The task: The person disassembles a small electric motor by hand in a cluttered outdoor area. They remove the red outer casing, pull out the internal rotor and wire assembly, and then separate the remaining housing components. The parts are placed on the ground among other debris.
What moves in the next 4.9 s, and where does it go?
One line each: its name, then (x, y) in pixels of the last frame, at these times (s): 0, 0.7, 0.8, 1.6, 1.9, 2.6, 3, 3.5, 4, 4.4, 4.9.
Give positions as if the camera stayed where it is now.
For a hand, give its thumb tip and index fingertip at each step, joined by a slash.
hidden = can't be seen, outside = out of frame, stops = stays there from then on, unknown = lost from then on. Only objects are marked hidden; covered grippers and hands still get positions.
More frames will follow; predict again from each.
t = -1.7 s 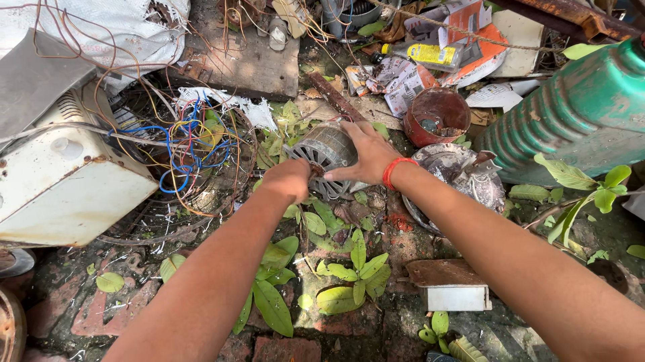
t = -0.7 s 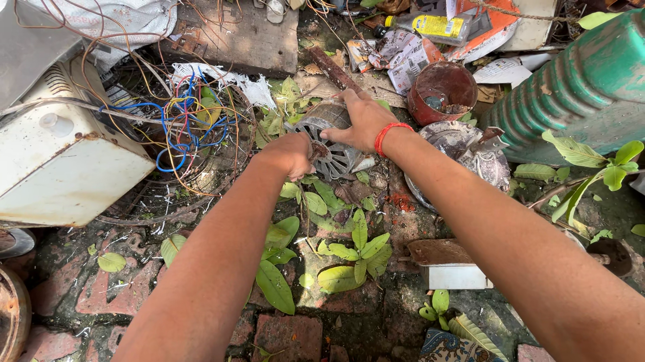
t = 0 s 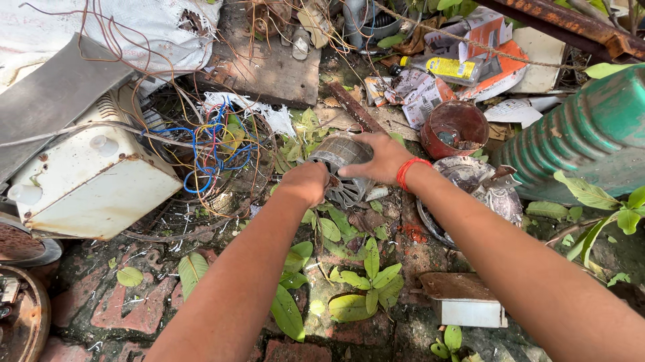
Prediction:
left hand: (317, 194)/(320, 183) (356, 159)/(346, 149) (346, 161)/(342, 154) (332, 184)/(352, 153) (336, 195)/(352, 150) (323, 182)/(353, 148) (338, 191)/(358, 145) (335, 192)/(360, 144) (326, 202)/(340, 150) stops
right hand: (344, 173)/(359, 136) (353, 168)/(357, 138) (355, 159)/(361, 142) (355, 175)/(369, 145) (358, 171)/(374, 140) (358, 171)/(372, 140) (365, 166)/(375, 143) (371, 165)/(379, 145) (390, 177)/(388, 177) (374, 180)/(376, 178) (366, 163)/(375, 148)

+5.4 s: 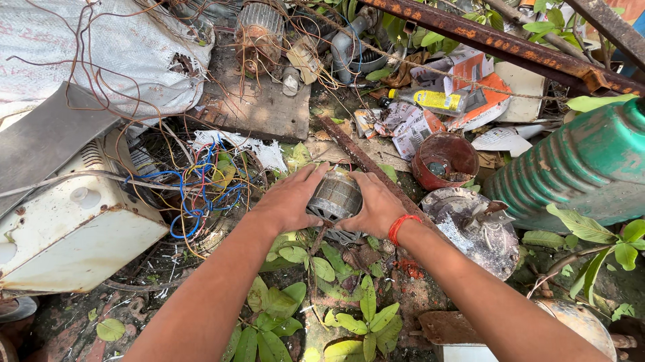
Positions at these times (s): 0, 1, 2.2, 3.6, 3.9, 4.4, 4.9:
small grey electric motor: (336, 199) (347, 179) (367, 194) (340, 206) (336, 205) (334, 206) (327, 199)
left hand: (319, 228)/(324, 162) (306, 232)/(320, 195) (369, 180)/(341, 160) (323, 176)/(321, 168) (315, 177)/(315, 168) (315, 176)/(316, 167) (302, 171)/(302, 165)
right hand: (340, 227)/(353, 171) (365, 212)/(374, 171) (338, 249)/(358, 191) (368, 202)/(365, 207) (359, 204)/(367, 208) (357, 207)/(364, 210) (348, 191)/(361, 199)

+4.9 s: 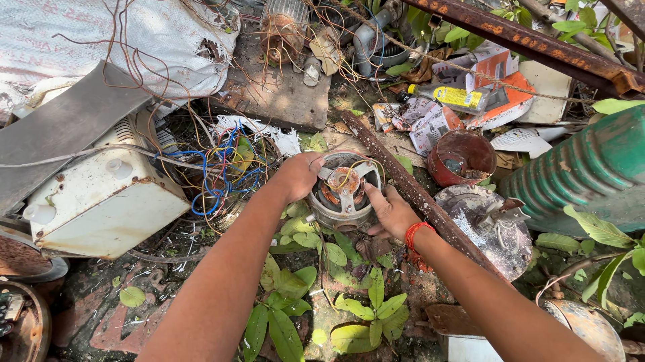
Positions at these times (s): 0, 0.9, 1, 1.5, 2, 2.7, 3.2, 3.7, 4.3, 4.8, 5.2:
left hand: (322, 162)/(321, 156) (305, 181)/(300, 180) (302, 186)/(301, 184) (300, 192)/(300, 185) (303, 186)/(303, 175) (311, 184)/(304, 185) (306, 170)/(298, 181) (325, 211)/(345, 192) (312, 203)/(315, 198) (327, 204)/(331, 202) (323, 192)/(325, 187)
right hand: (367, 184)/(378, 193) (357, 166)/(366, 186) (358, 165)/(366, 184) (359, 167)/(367, 182) (356, 171)/(364, 177) (361, 174)/(366, 182) (358, 176)/(365, 181) (359, 176)/(365, 183) (363, 180)/(368, 184) (377, 182)/(385, 193) (414, 200)/(422, 198)

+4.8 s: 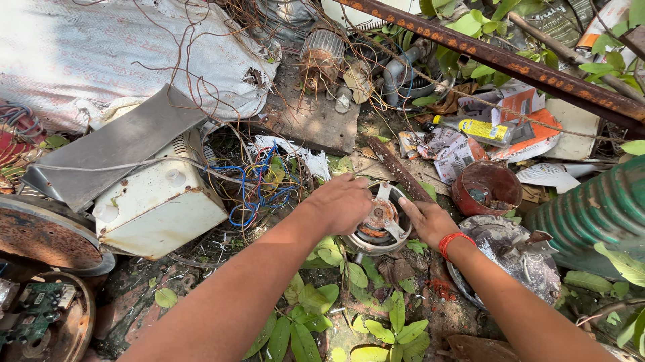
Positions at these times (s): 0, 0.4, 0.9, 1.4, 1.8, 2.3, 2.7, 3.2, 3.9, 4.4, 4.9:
small grey electric motor: (378, 218) (378, 212) (365, 197) (353, 198) (351, 196) (350, 199) (332, 197) (332, 197) (343, 198) (351, 197) (359, 203)
left hand: (354, 219)/(357, 218) (350, 208)/(352, 203) (340, 191)/(342, 188) (325, 192)/(329, 186) (319, 206)/(326, 186) (354, 204)/(361, 171) (415, 211)/(421, 175) (403, 178)/(398, 178) (324, 176)/(311, 182) (334, 186)/(328, 190) (343, 195)/(344, 170)
right hand: (402, 202)/(408, 213) (438, 222)/(445, 220) (411, 267)/(418, 267) (395, 280)/(408, 280) (403, 250)/(403, 239) (402, 214)/(399, 206) (431, 188)/(429, 188) (412, 181)/(403, 177) (376, 199)/(386, 182) (358, 178)/(370, 191) (374, 188)/(378, 192)

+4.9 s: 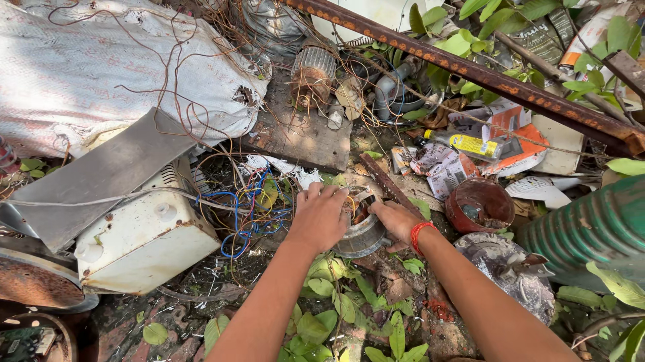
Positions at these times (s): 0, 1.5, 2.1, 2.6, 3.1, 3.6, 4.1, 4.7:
small grey electric motor: (358, 224) (361, 258) (383, 263) (397, 263) (401, 266) (399, 270) (376, 277) (407, 250)
left hand: (342, 216)/(342, 190) (368, 246)/(362, 263) (379, 174)/(379, 196) (389, 261)/(372, 229) (399, 259)/(375, 235) (386, 236)/(366, 240) (376, 237)/(361, 228) (368, 242)/(347, 243)
right hand: (372, 207)/(375, 210) (373, 260)/(370, 244) (390, 223)/(416, 239) (402, 219)/(430, 243) (421, 220)/(440, 249) (419, 187)/(437, 230) (397, 203)/(414, 232) (430, 192)/(444, 219)

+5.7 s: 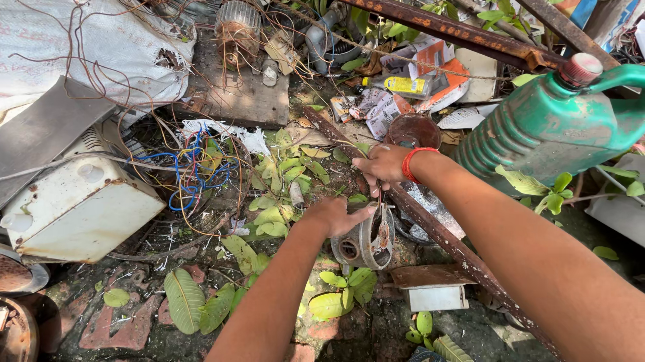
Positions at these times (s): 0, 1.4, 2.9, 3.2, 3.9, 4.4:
small grey electric motor: (363, 236) (343, 201) (342, 194) (344, 194) (344, 195) (338, 201)
left hand: (372, 213)/(342, 212) (347, 209)/(318, 189) (348, 192)/(316, 181) (348, 193)/(316, 180) (349, 196)/(317, 181) (338, 202)/(317, 185)
right hand: (354, 162)/(377, 185) (311, 140)/(334, 164) (417, 180)/(417, 174) (417, 178)/(424, 165) (369, 197)/(367, 169) (359, 192)/(365, 193)

